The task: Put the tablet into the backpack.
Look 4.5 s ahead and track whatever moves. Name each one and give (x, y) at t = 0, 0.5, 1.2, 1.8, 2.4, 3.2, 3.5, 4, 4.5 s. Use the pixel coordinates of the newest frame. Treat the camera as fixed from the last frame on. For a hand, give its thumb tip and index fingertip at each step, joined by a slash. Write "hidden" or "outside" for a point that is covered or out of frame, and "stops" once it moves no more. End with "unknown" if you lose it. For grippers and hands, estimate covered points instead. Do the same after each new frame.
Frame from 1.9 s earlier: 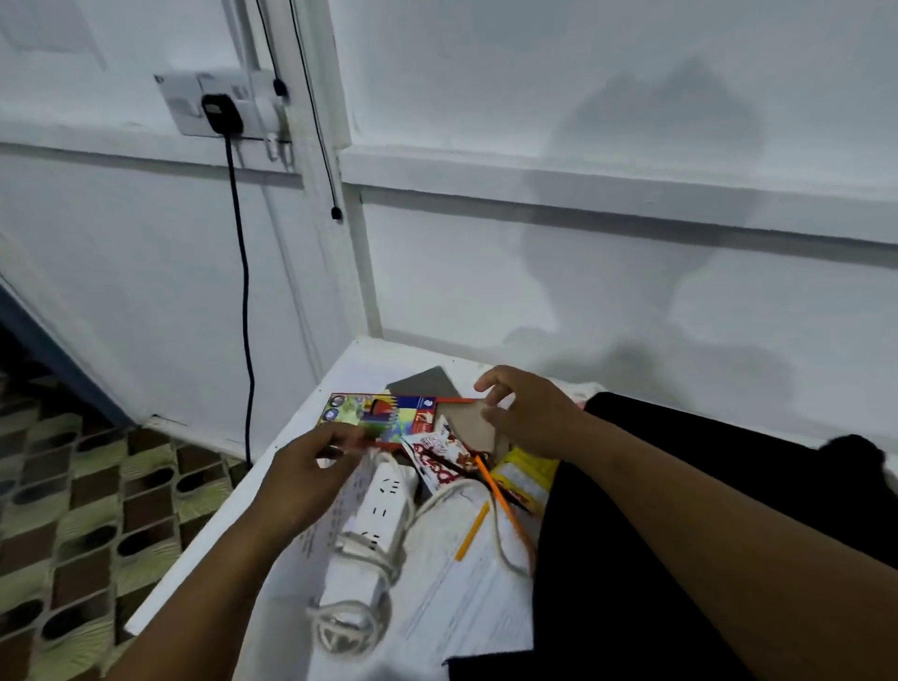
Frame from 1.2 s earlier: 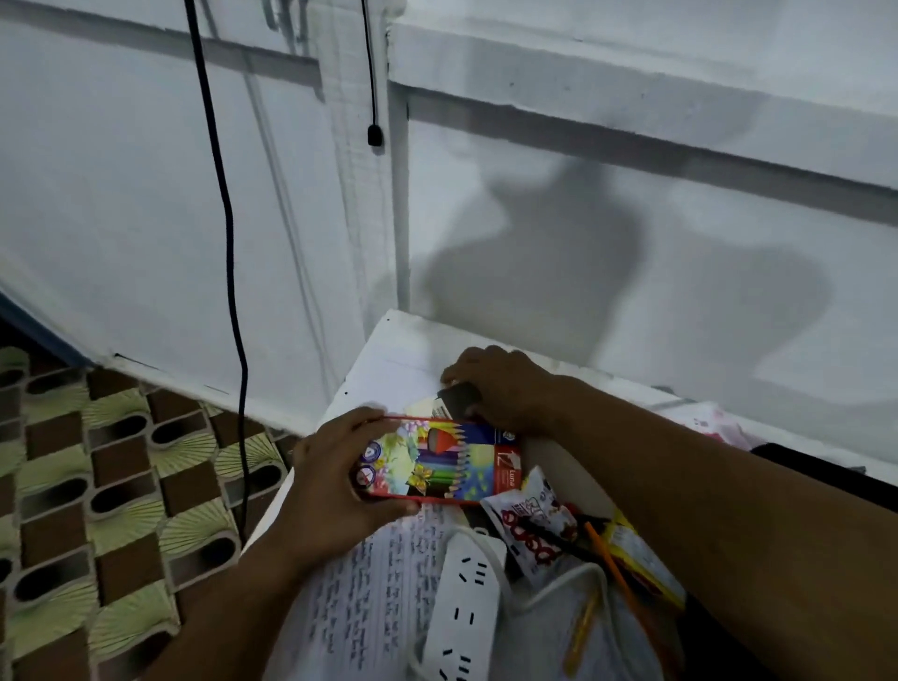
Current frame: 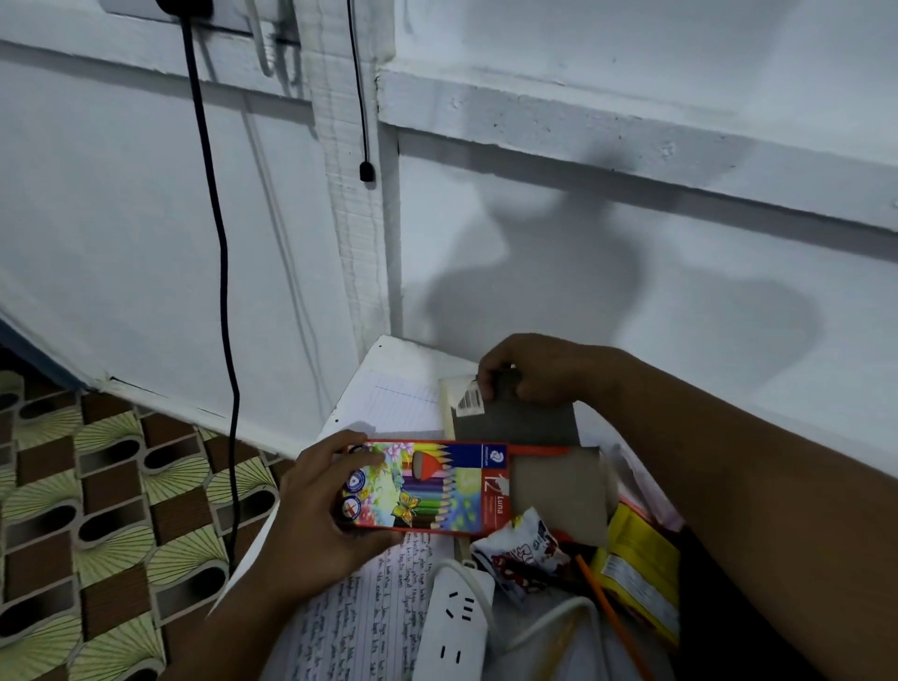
colored pencil box: (425, 487) (428, 494) (447, 494) stops
gray notebook: (511, 418) (557, 362) (895, 519) outside hidden outside outside outside outside
black backpack: (744, 632) (744, 632) (744, 632) (744, 632) (744, 632) (772, 674) (734, 664) (749, 673) outside
left hand: (404, 534)/(382, 455) (407, 538)/(390, 467) (697, 553)/(597, 415) outside outside outside outside outside outside
right hand: (514, 386)/(490, 398) (601, 311)/(564, 312) outside outside outside outside outside outside outside

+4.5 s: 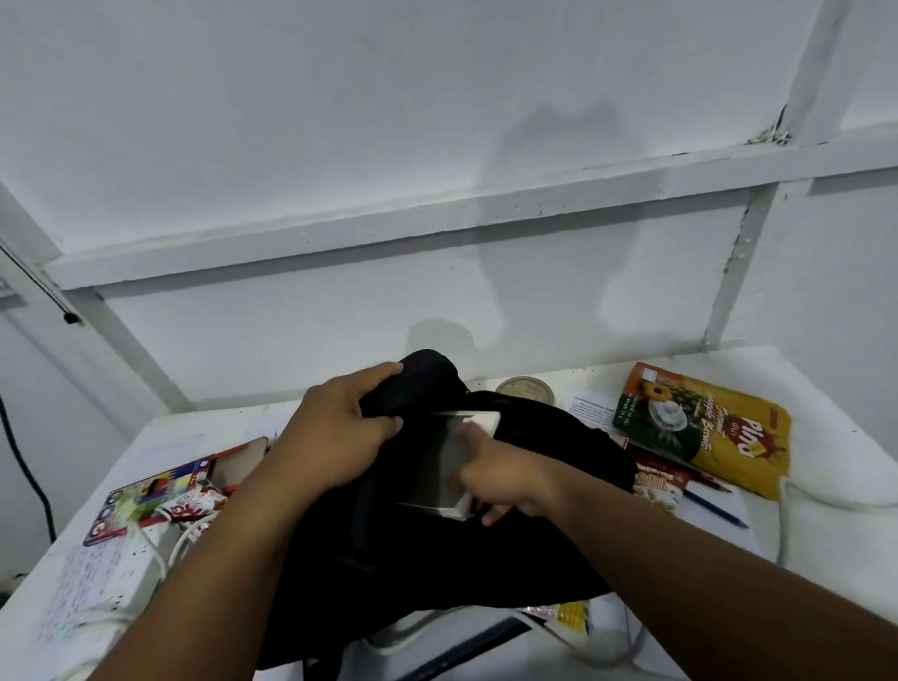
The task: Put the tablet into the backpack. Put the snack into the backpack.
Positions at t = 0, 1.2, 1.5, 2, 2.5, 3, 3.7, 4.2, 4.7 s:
black backpack: (428, 520) (407, 521) (396, 530) (366, 541) (358, 546) (365, 540) (413, 508) (411, 503) (420, 522)
yellow and green snack pouch: (704, 427) (704, 427) (704, 427) (720, 430) (713, 422) (760, 385) (529, 451) (457, 461) (437, 466)
left hand: (393, 421)/(404, 362) (429, 452)/(425, 399) (489, 479)/(476, 420) (516, 507)/(503, 450) (516, 514)/(507, 454) (519, 513)/(513, 454) (396, 409)/(425, 354) (377, 387)/(410, 337) (390, 392)/(393, 353)
right hand: (450, 481)/(448, 432) (489, 483)/(480, 468) (631, 452)/(618, 437) (738, 423)/(744, 402) (727, 462)/(754, 396) (752, 420)/(752, 369) (532, 464)/(524, 413) (449, 479)/(450, 440) (441, 465)/(433, 444)

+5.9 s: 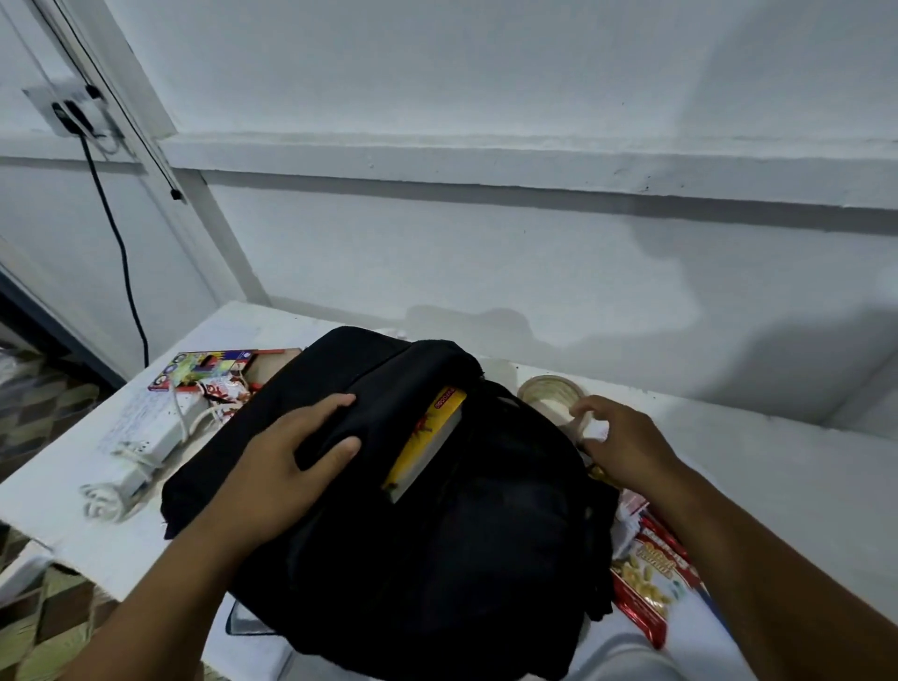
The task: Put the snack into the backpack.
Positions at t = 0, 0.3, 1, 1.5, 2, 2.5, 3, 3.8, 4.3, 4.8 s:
black backpack: (400, 506) (404, 522) (372, 551) (389, 550) (385, 541) (400, 525) (395, 509) (609, 464) outside outside
roll of tape: (551, 400) (563, 404) (473, 476) (345, 542) (339, 513) hidden hidden hidden hidden hidden
left hand: (356, 446)/(355, 393) (362, 530)/(352, 427) (325, 542)/(305, 465) (295, 508)/(282, 439) (289, 516)/(266, 461) (317, 569)/(277, 519) (312, 543)/(273, 494) (479, 369)/(468, 285) outside (760, 525)/(756, 457)
right hand: (582, 444)/(567, 417) (573, 425)/(573, 417) (506, 511)/(499, 489) (359, 549)/(360, 517) (367, 510)/(407, 525) (431, 401)/(424, 392) (434, 413)/(426, 385) (763, 346)/(786, 283) outside outside

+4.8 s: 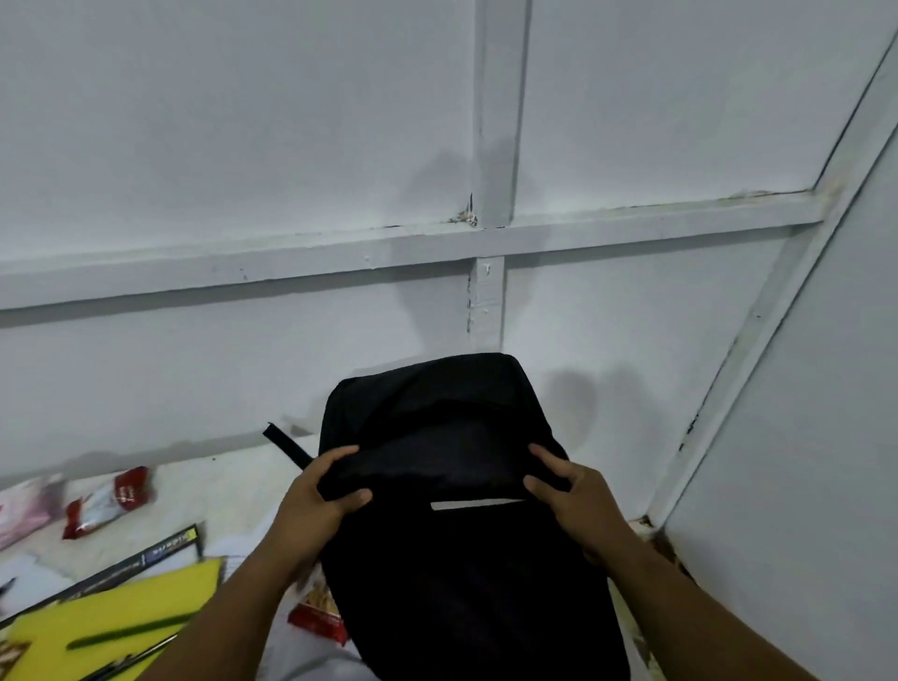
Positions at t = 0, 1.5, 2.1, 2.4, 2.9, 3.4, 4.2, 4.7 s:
black backpack: (463, 520) (301, 556) (301, 556) (301, 556) (301, 556) (301, 556) (431, 491) (439, 479)
thin yellow notebook: (112, 629) (110, 664) (103, 670) (101, 627) (127, 538) (338, 606) (556, 676) (527, 633)
left hand: (377, 496)/(364, 449) outside outside outside outside/(19, 636) (241, 615)/(268, 575) (445, 514)/(469, 454) (450, 492)/(441, 484)
right hand: (524, 482)/(526, 443) (201, 579)/(194, 593) (163, 609)/(133, 604) (164, 569)/(124, 565) (201, 524)/(162, 505) (452, 619)/(449, 573) outside/(682, 667) (627, 680)/(638, 638)

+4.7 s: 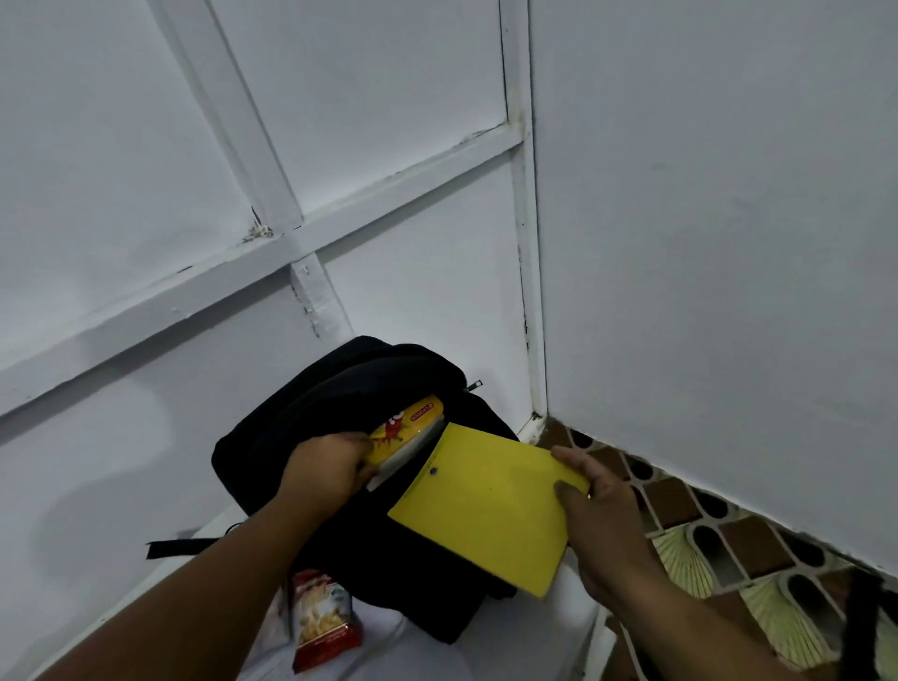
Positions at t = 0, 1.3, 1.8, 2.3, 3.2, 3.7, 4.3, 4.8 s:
black backpack: (365, 470) (382, 494) (388, 504) (392, 504) (425, 410) stops
yellow and green snack pouch: (404, 428) (396, 387) (394, 385) (406, 421) hidden hidden hidden hidden
thin yellow notebook: (488, 506) (387, 434) (389, 426) hidden hidden hidden hidden hidden
left hand: (379, 464)/(368, 464) (353, 409)/(347, 418) (355, 408)/(351, 418) (378, 451)/(375, 462) outside outside outside outside
right hand: (560, 484)/(551, 450) (406, 445)/(416, 410) (391, 454)/(389, 411) (415, 447)/(405, 429) outside outside outside outside

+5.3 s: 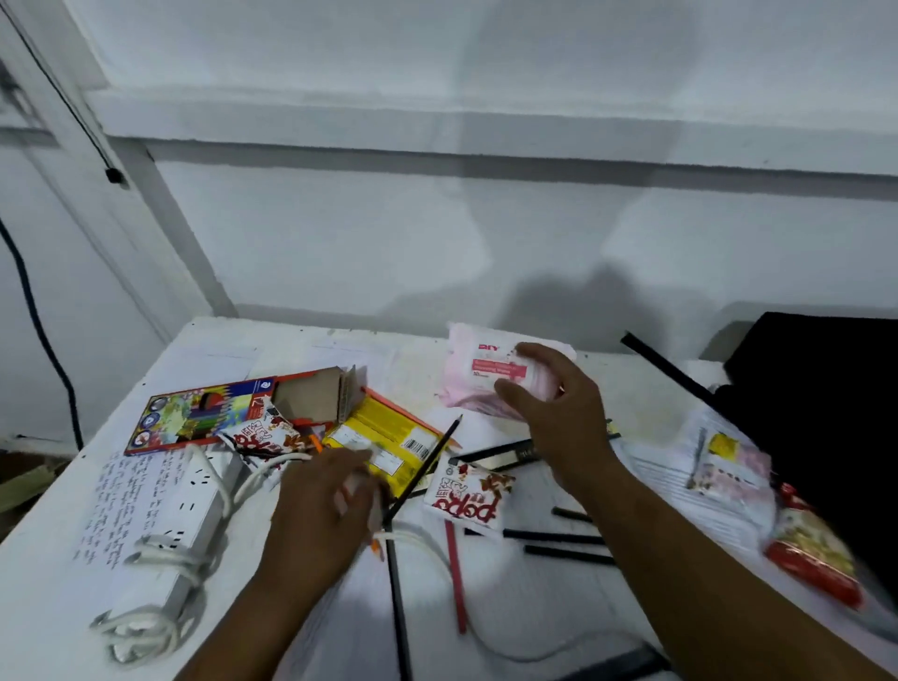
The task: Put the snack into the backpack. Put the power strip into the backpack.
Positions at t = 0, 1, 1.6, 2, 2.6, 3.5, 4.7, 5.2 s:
black backpack: (828, 421) (729, 447) (762, 472) (817, 487) (881, 499) outside outside outside
pink pack of wipes: (505, 372) outside outside outside outside hidden hidden hidden
left hand: (369, 479)/(381, 458) outside outside outside outside outside (834, 551)/(871, 534) (406, 531)/(426, 521)
right hand: (499, 386)/(514, 351) outside outside outside outside outside outside (538, 544)/(516, 530)

